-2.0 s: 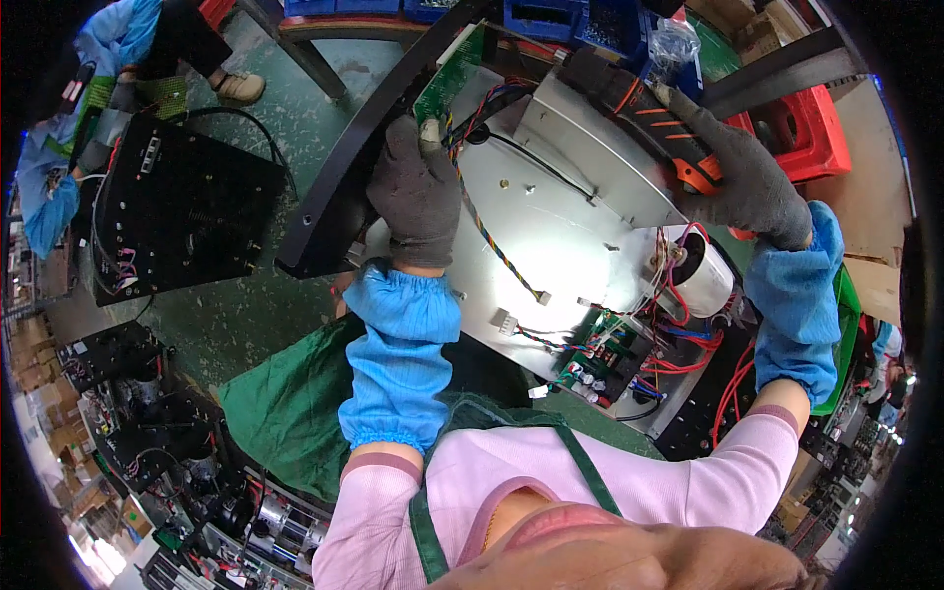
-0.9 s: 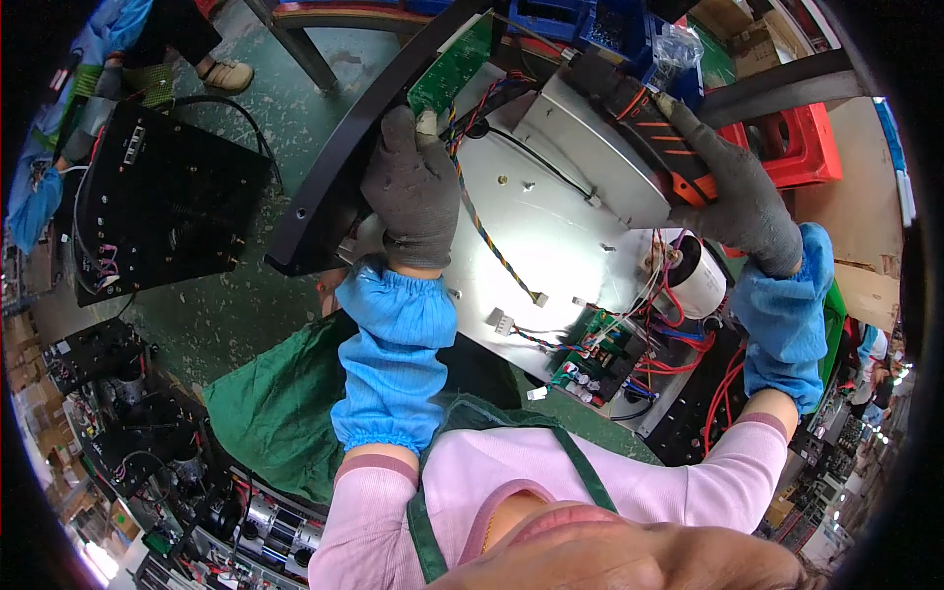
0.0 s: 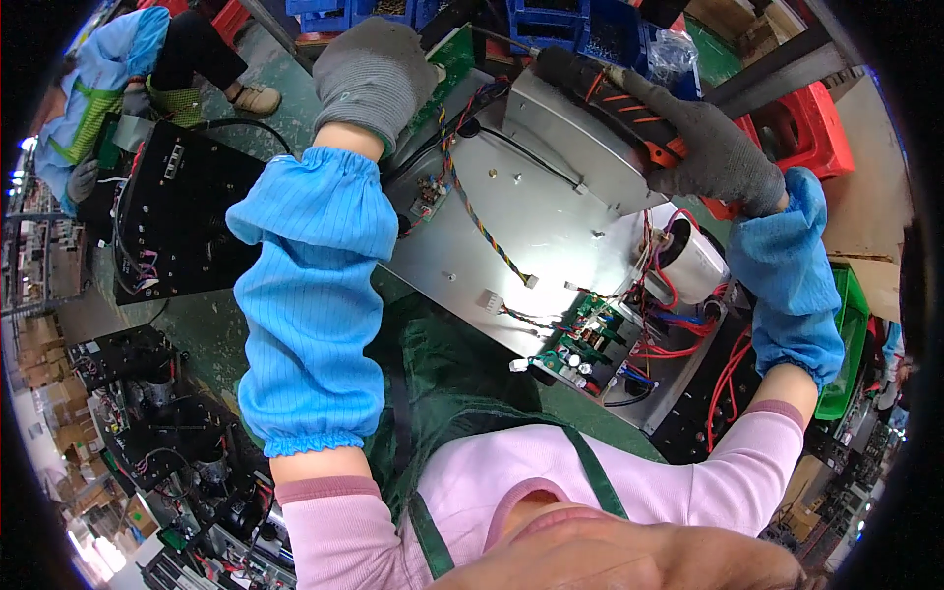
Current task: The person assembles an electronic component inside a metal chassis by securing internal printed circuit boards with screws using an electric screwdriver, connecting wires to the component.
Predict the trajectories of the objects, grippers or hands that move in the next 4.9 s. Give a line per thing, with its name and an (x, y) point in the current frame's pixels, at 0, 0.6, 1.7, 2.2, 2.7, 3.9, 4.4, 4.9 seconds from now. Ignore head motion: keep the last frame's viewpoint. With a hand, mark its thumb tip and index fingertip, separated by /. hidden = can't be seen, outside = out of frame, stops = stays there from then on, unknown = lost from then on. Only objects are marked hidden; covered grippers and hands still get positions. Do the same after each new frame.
black and orange electric screwdriver: (619, 106) (620, 104) (608, 193) (611, 195) (602, 204) (594, 206) (571, 211) (569, 208)
flat green circuit board: (450, 66) (447, 58) (425, 79) stops
left hand: (442, 68)/(398, 55) (436, 69)/(391, 55) (402, 138)/(422, 131) (377, 136)/(398, 133) (376, 145)/(392, 125) (372, 121)/(400, 117) (368, 131)/(399, 126) (365, 134)/(390, 128)
right hand: (656, 171)/(620, 73) (651, 173)/(617, 73) (667, 292)/(618, 147) (661, 287)/(608, 154) (660, 294)/(603, 166) (657, 277)/(598, 170) (628, 282)/(569, 174) (622, 274)/(567, 170)

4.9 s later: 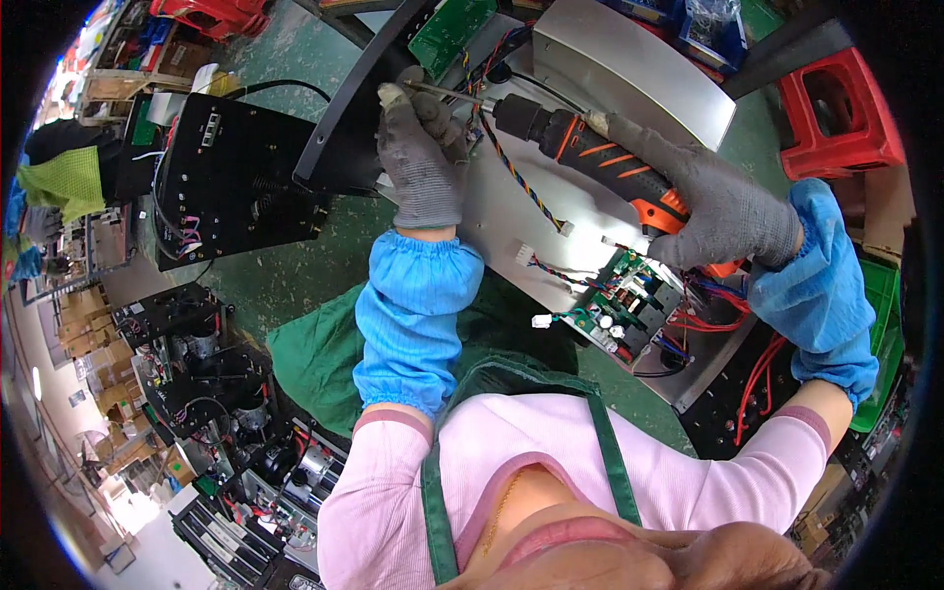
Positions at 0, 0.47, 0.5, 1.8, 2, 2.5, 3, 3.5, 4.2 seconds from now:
black and orange electric screwdriver: (605, 159) (610, 134) (610, 134) (599, 129) (599, 129) (596, 130) (596, 134) (624, 127) (627, 193)
left hand: (393, 86)/(420, 79) (421, 79)/(416, 67) (422, 80)/(416, 69) (408, 59)/(356, 51) (407, 59)/(356, 49) (404, 64)/(359, 52) (405, 61)/(363, 46) (489, 110)/(481, 101) (353, 114)/(429, 75)
right hand: (662, 234)/(602, 119) (672, 221)/(614, 101) (671, 220)/(613, 100) (662, 212)/(603, 95) (662, 212)/(602, 95) (653, 208)/(596, 92) (646, 216)/(593, 90) (680, 211)/(624, 85) (678, 274)/(625, 151)

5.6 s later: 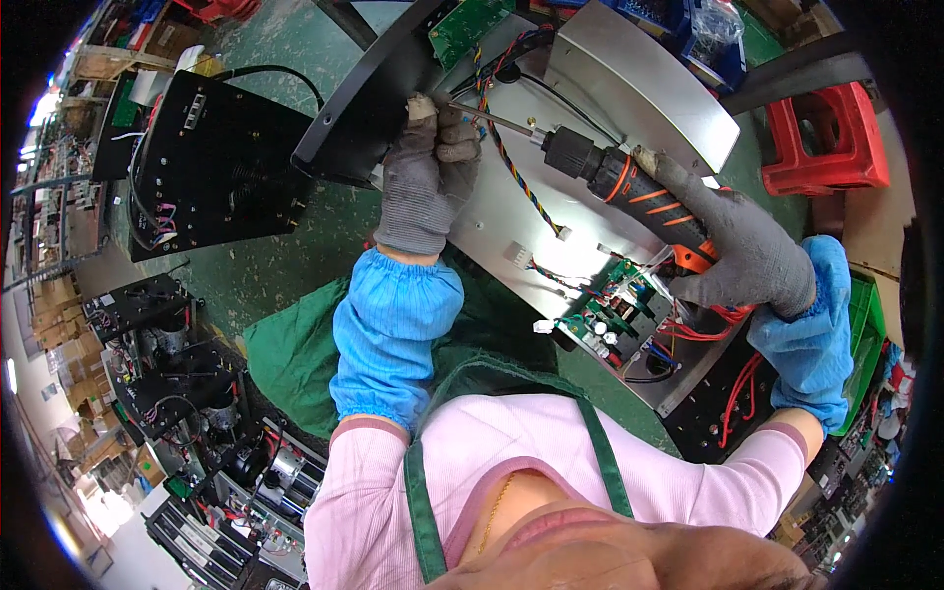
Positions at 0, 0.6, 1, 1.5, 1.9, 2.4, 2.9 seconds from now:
black and orange electric screwdriver: (643, 198) (640, 193) (640, 195) (638, 193) (638, 192) (629, 185) (607, 157)
left hand: (410, 106)/(432, 95) (427, 105)/(433, 81) (432, 98)/(431, 74) (425, 99)/(423, 72) (428, 100)/(428, 68) (424, 100)/(445, 95) (416, 63)/(373, 39)
right hand: (682, 292)/(651, 161) (684, 275)/(646, 155) (685, 271)/(645, 156) (682, 277)/(644, 158) (686, 276)/(644, 154) (656, 265)/(632, 152) (639, 224)/(609, 124)

